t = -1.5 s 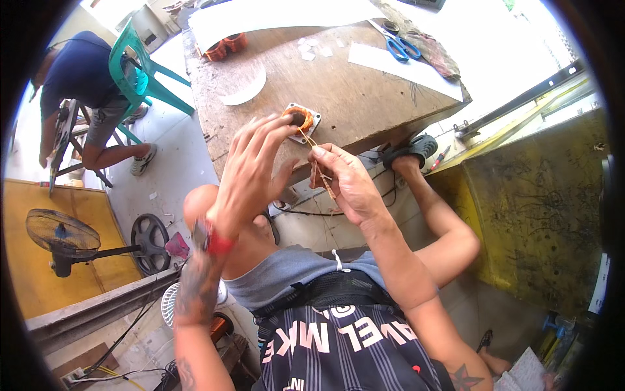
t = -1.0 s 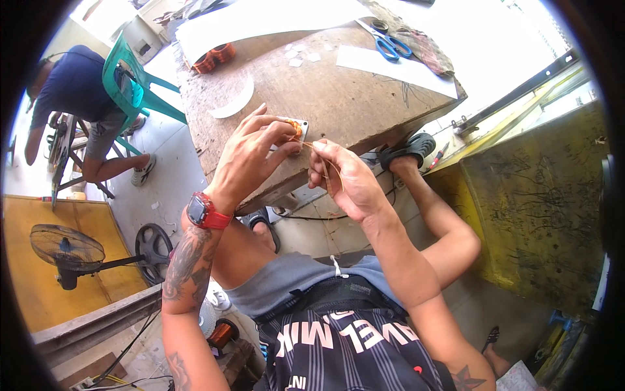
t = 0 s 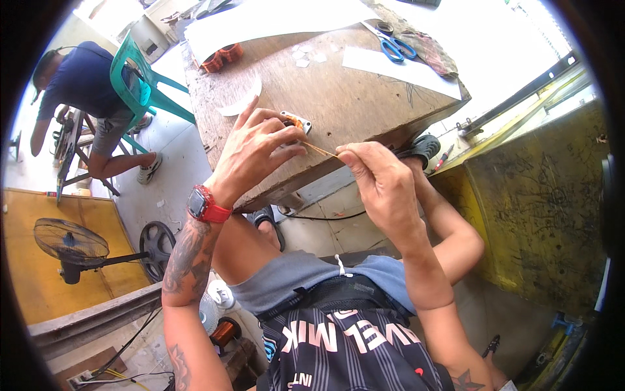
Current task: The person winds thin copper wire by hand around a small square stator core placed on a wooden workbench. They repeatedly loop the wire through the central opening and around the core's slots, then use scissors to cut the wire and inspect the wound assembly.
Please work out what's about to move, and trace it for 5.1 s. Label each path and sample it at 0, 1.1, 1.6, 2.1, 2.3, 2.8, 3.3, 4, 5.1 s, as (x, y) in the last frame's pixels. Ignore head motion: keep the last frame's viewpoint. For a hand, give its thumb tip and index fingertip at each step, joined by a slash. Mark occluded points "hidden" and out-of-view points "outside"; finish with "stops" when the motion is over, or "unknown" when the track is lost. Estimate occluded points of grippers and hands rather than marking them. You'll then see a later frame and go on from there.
square stator core with copper windings: (294, 126) (291, 131) (295, 134) (295, 133) (292, 136) stops
thin copper wire strand: (322, 151) (384, 169) (445, 207) (408, 203) (392, 201) (327, 155) (309, 151) (390, 200) (307, 161)
left hand: (299, 149)/(303, 135) (284, 153)/(287, 142) (300, 145)/(292, 132) (306, 151)/(290, 135) (291, 151)/(286, 136) (284, 152)/(280, 142) (287, 155)/(281, 143) (291, 160)/(288, 139) (284, 161)/(285, 151)
right hand: (343, 159)/(345, 150) (511, 222)/(501, 218) (579, 313)/(581, 311) unknown

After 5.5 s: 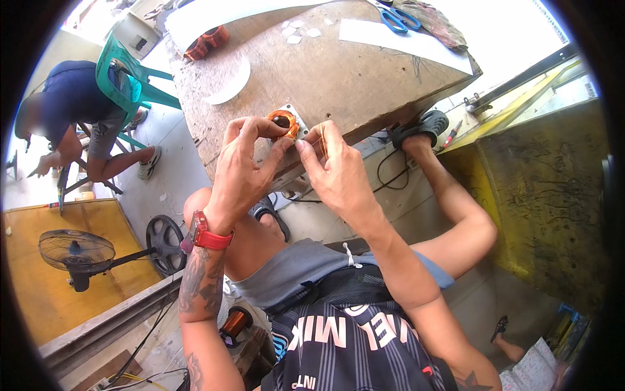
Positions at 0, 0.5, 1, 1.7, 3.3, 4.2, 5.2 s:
thin copper wire strand: (321, 143) (325, 139) (304, 159) (321, 144) (307, 149) (405, 194) (295, 164)
left hand: (285, 147)/(278, 131) (279, 151)/(281, 135) (280, 148)/(277, 135) (288, 147)/(285, 125) (277, 147)/(287, 131) (271, 143)/(277, 137) (267, 151)/(279, 136)
right hand: (301, 145)/(310, 143) (300, 143)/(311, 146) (300, 146)/(309, 145) (302, 143)/(313, 144) (288, 148)/(295, 154) (588, 258)/(589, 245) (293, 165)/(306, 165)

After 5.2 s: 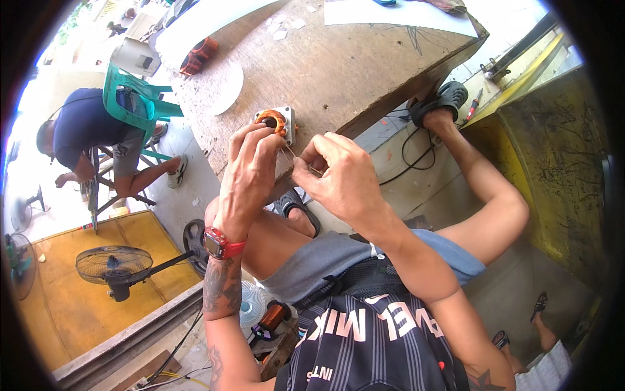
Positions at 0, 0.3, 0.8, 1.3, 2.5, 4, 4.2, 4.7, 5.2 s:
square stator core with copper windings: (274, 125) (274, 123) (274, 121) (271, 123) (280, 131) (284, 134) (282, 129) (274, 132) (271, 130)
thin copper wire strand: (301, 161) (289, 144) (327, 154) (270, 222) (298, 141) (299, 146) (291, 138) (356, 142) (440, 107)
left hand: (273, 152)/(279, 136) (274, 151)/(280, 138) (273, 147)/(279, 140) (275, 149)/(279, 140) (273, 155)/(281, 148) (287, 155)/(283, 136) (284, 153)/(286, 138) (269, 151)/(270, 150) (272, 151)/(267, 146)
right hand: (298, 163)/(312, 161) (287, 152)/(299, 152) (278, 126)/(264, 83) (280, 123)/(255, 91) (377, 96)/(345, 132) (303, 148)/(324, 159) (296, 148)/(316, 156) (449, 163)/(430, 156) (579, 162)/(570, 145)

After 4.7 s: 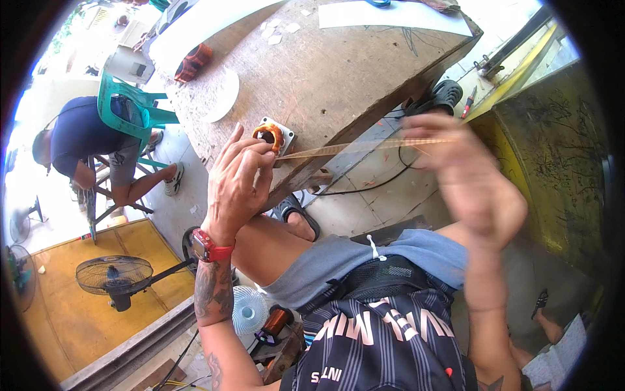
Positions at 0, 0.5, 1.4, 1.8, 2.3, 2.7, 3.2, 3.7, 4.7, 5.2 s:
thin copper wire strand: (356, 147) (438, 109) (321, 110) (292, 156) (314, 183) (288, 157) (307, 139) (309, 129) (280, 155) (288, 197)
left hand: (268, 158)/(269, 157) (271, 157)/(265, 153) (272, 159)/(272, 153) (272, 157)/(274, 150) (267, 163)/(276, 147) (268, 164)/(275, 145) (273, 153)/(266, 143) (276, 153)/(266, 143) (263, 153)/(268, 136) (263, 153)/(262, 146)
right hand: (449, 165)/(430, 158) (576, 158)/(567, 141) (299, 149)/(301, 138) (318, 180)/(318, 171) (478, 196)/(485, 185) (286, 185)/(305, 180) (290, 141)/(307, 143) (291, 143)/(315, 152) (267, 156)/(278, 154) (394, 218)/(417, 172)

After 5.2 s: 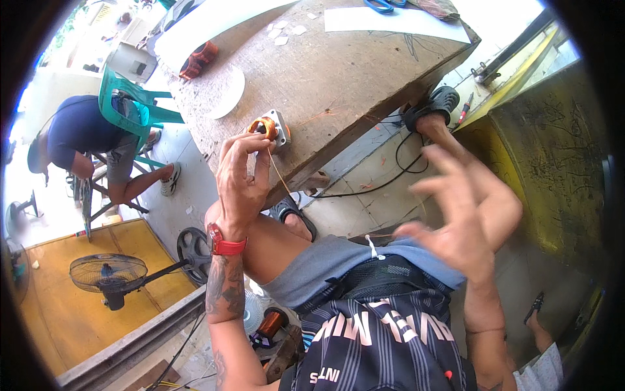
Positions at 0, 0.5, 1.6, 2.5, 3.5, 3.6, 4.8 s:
square stator core with copper windings: (269, 130) (246, 128) (274, 134) (275, 133) (273, 131) (275, 133) (282, 143)
thin copper wire strand: (290, 194) hidden (439, 133) (284, 159) (254, 181) (281, 154) (298, 163)
left hand: (266, 150)/(266, 142) (244, 150)/(243, 143) (270, 154)/(270, 147) (271, 155)/(274, 146) (275, 157)/(275, 148) (275, 156)/(275, 147) (276, 167)/(282, 159)
right hand: (396, 213)/(418, 168) (253, 182)/(255, 174) (558, 132)/(553, 115) (288, 163)/(304, 150) (283, 139)/(272, 100) (311, 139)/(309, 94) (308, 156)/(310, 161)

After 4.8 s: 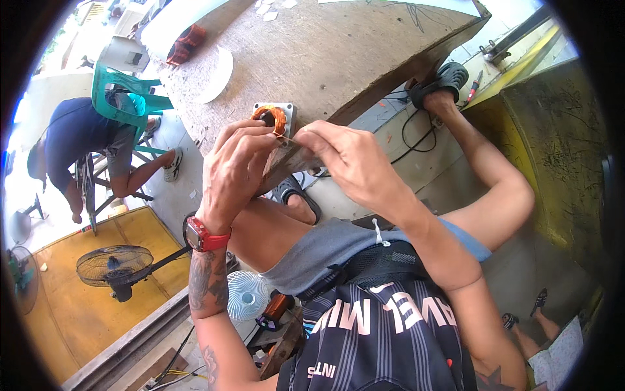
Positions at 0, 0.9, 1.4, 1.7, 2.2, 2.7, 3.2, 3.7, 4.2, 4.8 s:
thin copper wire strand: (290, 141) (312, 125) (294, 125) (291, 126) (285, 128) (284, 129) (284, 131) (305, 122) (321, 148) (283, 131)
left hand: (268, 146)/(274, 137) (276, 143)/(266, 126) (282, 138)/(269, 116) (274, 136)/(274, 118) (268, 136)/(270, 128) (262, 139)/(264, 135) (264, 140)/(264, 132) (266, 140)/(270, 131) (264, 145)/(271, 130) (257, 145)/(271, 126)
right hand: (300, 133)/(303, 138) (294, 134)/(320, 148) (292, 131)/(317, 140) (285, 128)/(303, 139) (320, 148)/(318, 138) unknown

